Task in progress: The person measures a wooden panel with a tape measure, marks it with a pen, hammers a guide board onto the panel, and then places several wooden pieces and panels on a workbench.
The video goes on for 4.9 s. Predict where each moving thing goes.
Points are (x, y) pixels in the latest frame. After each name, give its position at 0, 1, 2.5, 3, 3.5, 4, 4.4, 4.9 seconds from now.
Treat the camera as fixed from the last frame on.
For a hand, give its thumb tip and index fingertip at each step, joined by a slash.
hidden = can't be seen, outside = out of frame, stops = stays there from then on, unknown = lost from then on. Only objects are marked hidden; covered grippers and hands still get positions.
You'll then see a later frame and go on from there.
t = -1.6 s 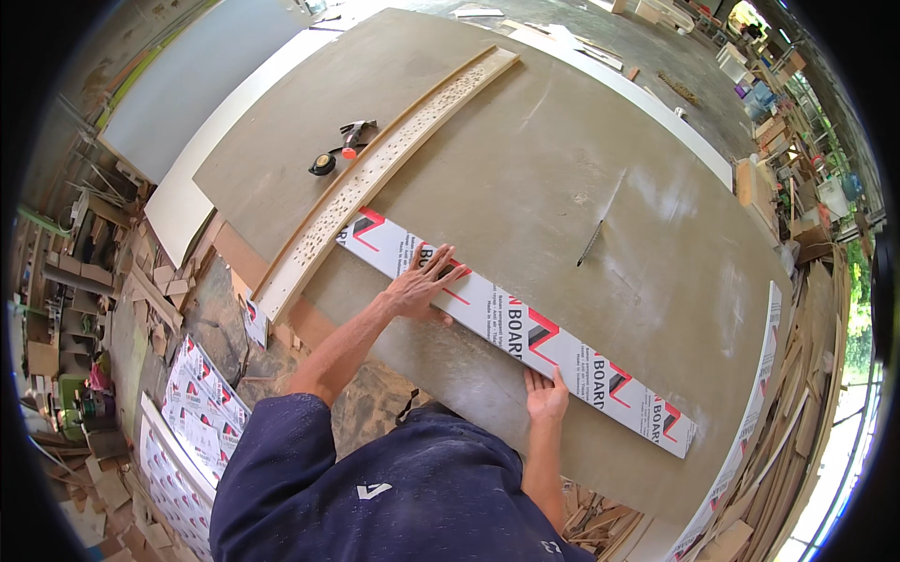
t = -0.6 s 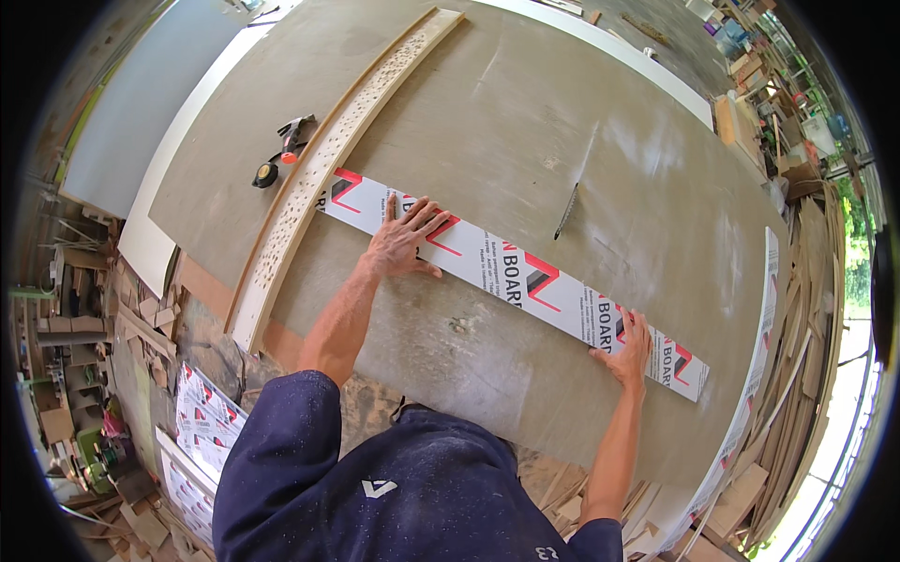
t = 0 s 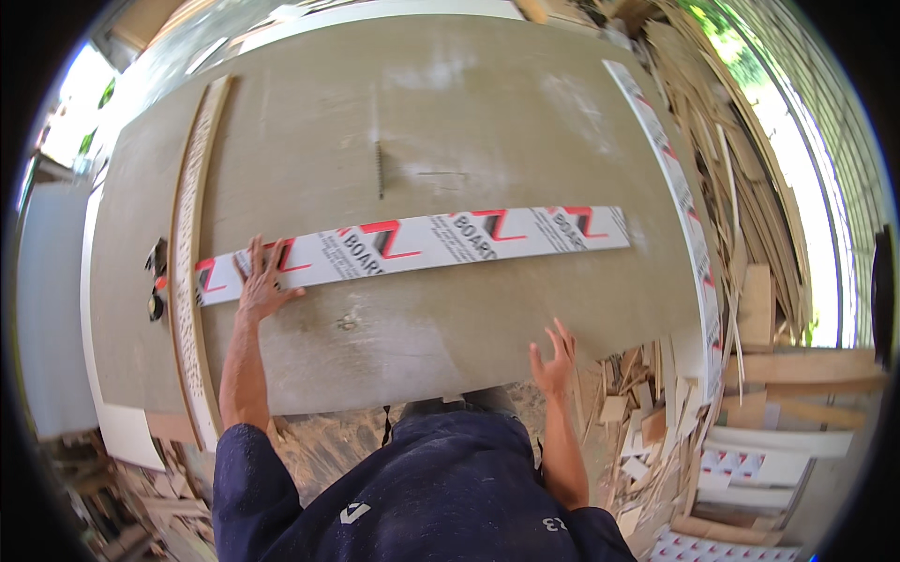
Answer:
long white printed board strip: (415, 243) (416, 188) stops
left hand: (300, 296)/(276, 242) (418, 461)/(402, 454) (550, 478)/(539, 473) (485, 526)/(480, 522) (393, 560)/(395, 556) (329, 540)/(332, 537) (249, 475)/(247, 469) (210, 422)/(209, 420)
right hand: (535, 346)/(550, 328) (654, 301)/(665, 317) (607, 456)/(603, 456) (558, 431)/(556, 430) (392, 497)/(390, 490) (281, 425)/(284, 422) (239, 399)/(240, 383) (247, 399)/(254, 390)

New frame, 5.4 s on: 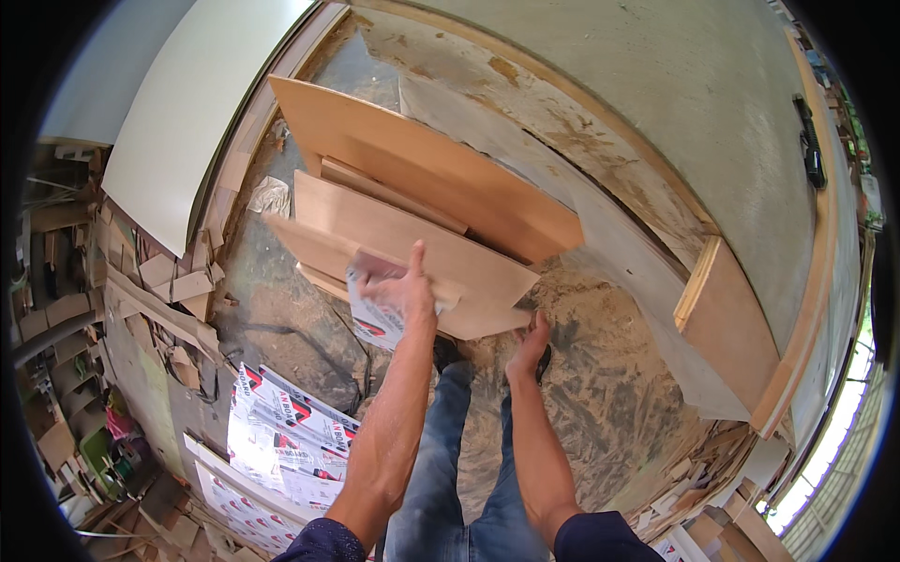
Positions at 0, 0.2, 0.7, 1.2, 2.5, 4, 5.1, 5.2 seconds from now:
pale square plywood panel: (394, 197) (394, 197) (381, 193) (348, 240) (601, 498) (779, 412) (789, 353) (793, 364)
plywood panel with one white face: (401, 277) (381, 302) (359, 331) (352, 333) (485, 314) (485, 314) (485, 314) hidden
thin pinkish plywood panel: (408, 242) (408, 242) (408, 242) (353, 276) (359, 195) (359, 195) hidden hidden
short wide printed board scrap: (380, 309) hidden hidden hidden (412, 289) stops
small reddish-brown block: (377, 268) (357, 308) (350, 355) (352, 368) (403, 199) (403, 199) hidden hidden
left hand: (418, 251)/(359, 269) (400, 298)/(341, 310) (393, 349)/(328, 358) (389, 368)/(325, 375) (431, 202)/(381, 196) (724, 439)/(725, 415) (824, 333)/(821, 317) (823, 298)/(826, 275)
right hand: (540, 309)/(526, 309) (532, 326)/(512, 338) (449, 234)/(460, 219) (420, 276)/(422, 269) outside/(575, 557) (731, 473)/(766, 455) (745, 433)/(773, 407) (745, 453)/(770, 419)

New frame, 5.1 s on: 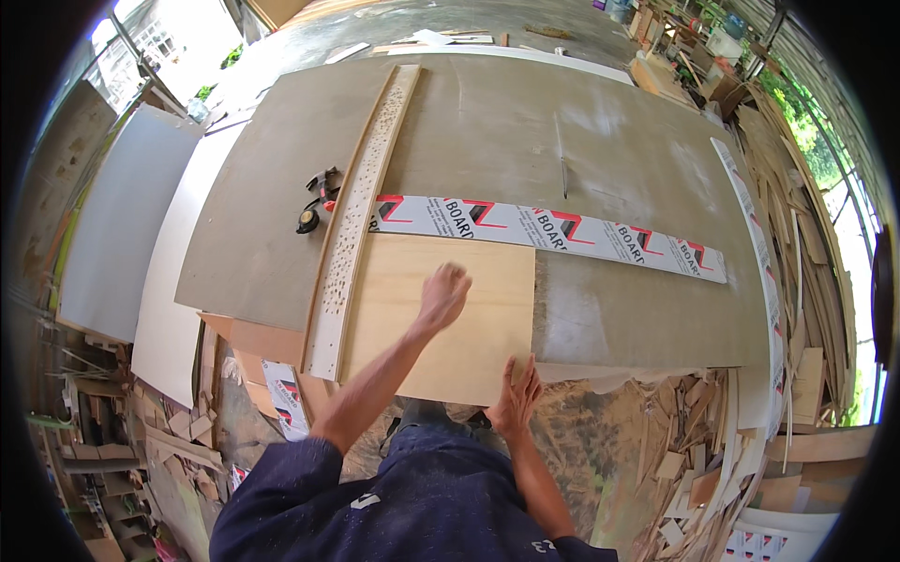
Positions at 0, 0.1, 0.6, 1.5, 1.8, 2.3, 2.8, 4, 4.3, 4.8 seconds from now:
long white printed board strip: (555, 229) (554, 234) (541, 238) (529, 217) (531, 211) (531, 199) (544, 190) (483, 205) (476, 225) (438, 185)
pale square plywood panel: (443, 318) (445, 322) (447, 327) (448, 305) (450, 298) (451, 287) (453, 274) (453, 297) (447, 326) (443, 326)
left hand: (471, 269)/(464, 260) (490, 237)/(481, 218) (490, 232)/(479, 209) (489, 216)/(477, 196) (489, 209)/(479, 190) (487, 199)/(477, 181) (487, 188)/(479, 172) (483, 209)/(476, 189) (478, 228)/(472, 207) (421, 199)/(418, 185)
right hand: (475, 404)/(503, 365) (444, 419)/(462, 379) (419, 417)/(432, 386) (422, 398)/(440, 367) (422, 390)/(439, 361) (424, 379)/(438, 346) (424, 362)/(439, 329) (422, 384)/(436, 352) (420, 416)/(431, 383) (426, 413)/(433, 379)

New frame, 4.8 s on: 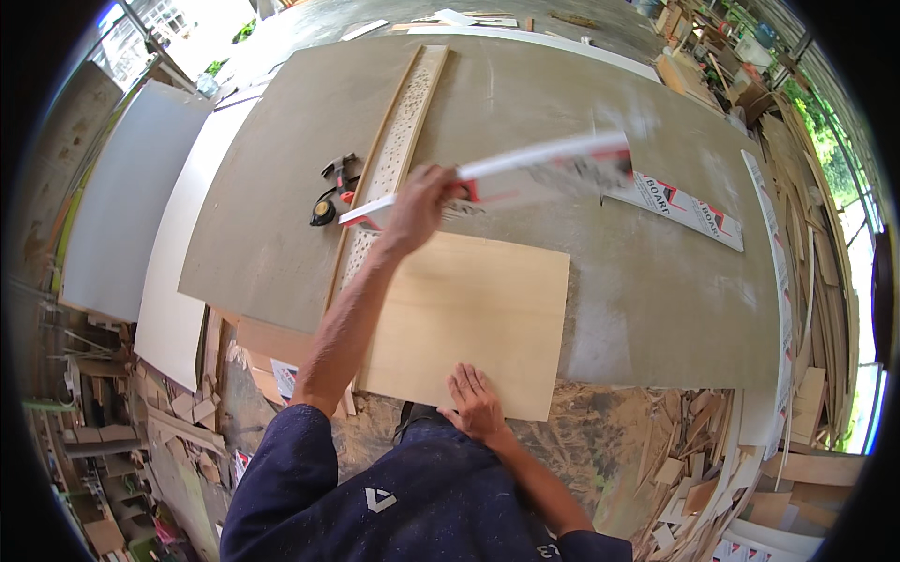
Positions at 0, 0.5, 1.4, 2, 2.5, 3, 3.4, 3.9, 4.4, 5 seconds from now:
long white printed board strip: (485, 180) (273, 267) stops
medium white printed board piece: (678, 207) (678, 207) (679, 207) (691, 220) (733, 283) (544, 225) (525, 220) (522, 225) (523, 223) (529, 219)
left hand: (458, 190)/(456, 174) (233, 258)/(227, 250) (477, 305)/(473, 284) (476, 309)/(471, 290) (555, 297)/(550, 253) (514, 255)/(524, 192) (498, 252)/(500, 195) (495, 228)/(491, 196) (522, 225)/(513, 198) (513, 216)/(504, 194)
right hand: (443, 412)/(452, 378) (436, 408)/(446, 377) (654, 220)/(661, 190) (676, 234)/(687, 200) (793, 298)/(792, 305) (596, 271)/(601, 271) (562, 386)/(566, 385) (522, 425)/(552, 419) (436, 411)/(454, 381) (432, 407)/(449, 376)

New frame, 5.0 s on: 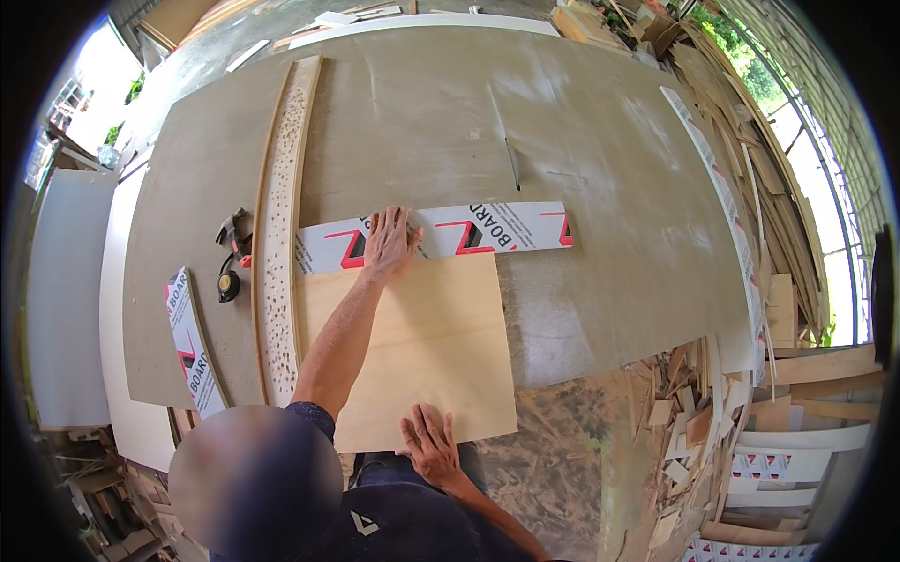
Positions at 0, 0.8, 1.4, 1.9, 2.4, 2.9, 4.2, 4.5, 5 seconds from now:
medium white printed board piece: (436, 235) (429, 190) (430, 169) (416, 214) (413, 237) (218, 342) (204, 365) (204, 365) hidden
small white printed board offcut: hidden hidden hidden (525, 159) (525, 159) (525, 159) (514, 170) (584, 251) (595, 503)
pale square plywood panel: (408, 351) (403, 297) (402, 268) (410, 324) (405, 356) (383, 368) (426, 345) (426, 346) (429, 354)
left hand: (420, 231)/(404, 210) (411, 187)/(400, 168) (406, 169)/(397, 151) (410, 211)/(400, 189) (411, 238)/(409, 222) (204, 336)/(190, 327) (433, 372)/(412, 352) (418, 365)/(396, 348) (442, 355)/(424, 339)
right hand: (399, 451)/(404, 419) (392, 405)/(395, 369) (384, 373)/(389, 338) (393, 427)/(397, 397) (409, 445)/(405, 413) (430, 441)/(422, 418) (531, 194)/(533, 151) (599, 277)/(633, 259) (636, 498)/(619, 507)

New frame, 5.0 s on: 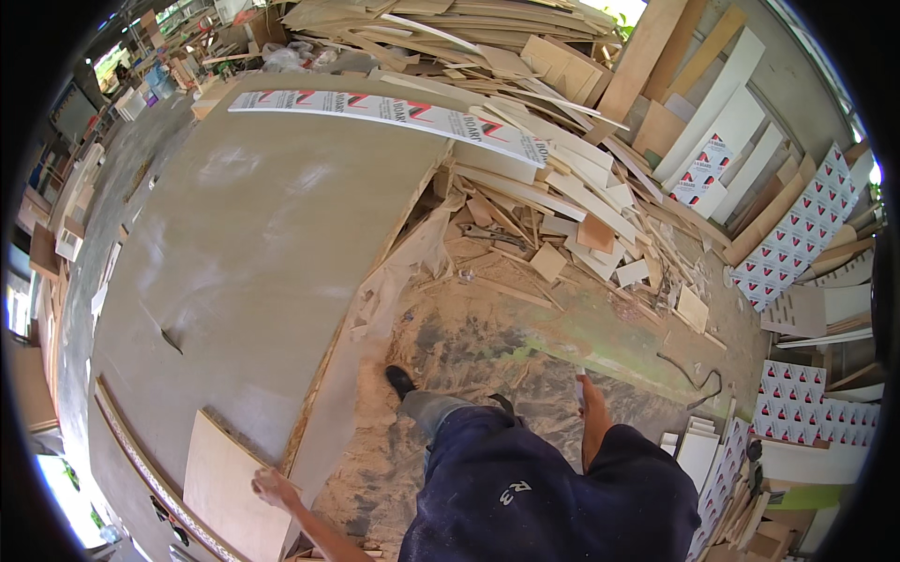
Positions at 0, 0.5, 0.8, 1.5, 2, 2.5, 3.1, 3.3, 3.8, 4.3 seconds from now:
small white printed board offcut: (581, 391) (590, 261) (624, 206) (624, 206) (624, 206) (624, 206) (624, 206) (624, 206) hidden hidden
pale square plywood panel: (236, 489) (241, 460) stops
long tan wood strip: (527, 140) (527, 140) (527, 140) (527, 140) (527, 140) (527, 140) (486, 138) (484, 147) (485, 132) (489, 112)
long narrow white strip: hidden (498, 122) (498, 122) (498, 122) (498, 122) (498, 122) (503, 107) (504, 107) (517, 74) (517, 74)
plain white plank: hidden hidden (499, 145) (499, 145) (499, 145) (499, 145) (499, 145) (499, 145) (499, 145) (496, 120)
left hand: (271, 470)/(256, 471) (456, 395)/(447, 395) (479, 346)/(472, 347) (534, 155)/(528, 142) (534, 176)/(523, 163) (552, 157)/(543, 152) (540, 189)/(528, 197) (544, 187)/(533, 196) stops
right hand: (578, 374)/(581, 390) (614, 254)/(605, 264) (573, 274)/(572, 283) (598, 272)/(596, 277) (572, 237)/(571, 240) (587, 199)/(591, 192) (565, 197)/(573, 176) (571, 192)/(573, 183) (531, 178)/(525, 157) (532, 143)/(520, 131)

